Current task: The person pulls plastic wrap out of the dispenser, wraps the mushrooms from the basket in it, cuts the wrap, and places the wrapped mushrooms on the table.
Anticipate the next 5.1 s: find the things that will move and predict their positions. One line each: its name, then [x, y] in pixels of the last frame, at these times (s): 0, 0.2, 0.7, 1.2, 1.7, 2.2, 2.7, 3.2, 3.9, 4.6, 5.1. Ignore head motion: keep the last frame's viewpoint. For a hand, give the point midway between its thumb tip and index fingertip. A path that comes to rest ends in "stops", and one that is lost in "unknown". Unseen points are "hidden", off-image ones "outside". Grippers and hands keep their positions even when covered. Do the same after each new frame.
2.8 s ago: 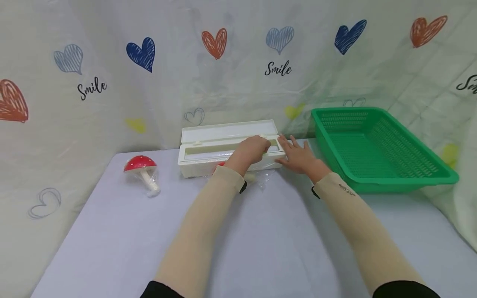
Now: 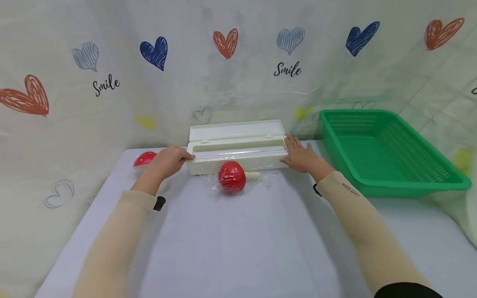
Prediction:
red-capped toy mushroom in plastic wrap: [236, 177] [236, 177] [236, 177] [236, 177] [236, 177] [232, 188] [235, 187] [236, 182] [238, 182] [240, 179] [239, 185]
left hand: [198, 159] [198, 159] [200, 160] [212, 163] [209, 164] [208, 178] [220, 185] [226, 183] [226, 178] [230, 181] [227, 182]

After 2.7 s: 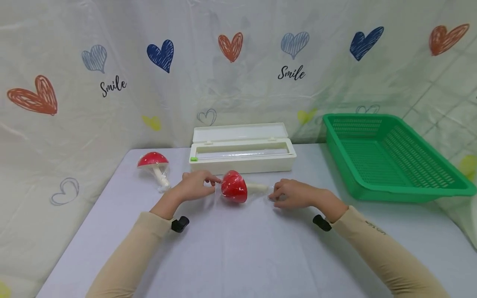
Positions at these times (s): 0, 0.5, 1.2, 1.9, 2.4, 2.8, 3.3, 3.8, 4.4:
red-capped toy mushroom in plastic wrap: [238, 187] [240, 182] [241, 182] [242, 179] [240, 186] [241, 184] [239, 183] [237, 181] [237, 176]
left hand: [223, 186] [229, 184] [229, 179] [233, 183] [229, 184] [231, 186] [230, 184] [228, 177] [228, 168]
right hand: [279, 202] [277, 192] [270, 192] [274, 192] [272, 199] [276, 197] [269, 195] [269, 180] [267, 185]

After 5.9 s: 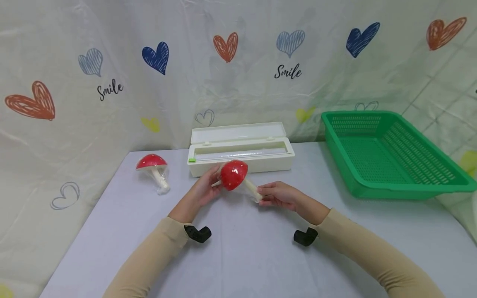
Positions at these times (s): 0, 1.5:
red-capped toy mushroom in plastic wrap: [237, 178] [235, 192]
left hand: [228, 169] [226, 185]

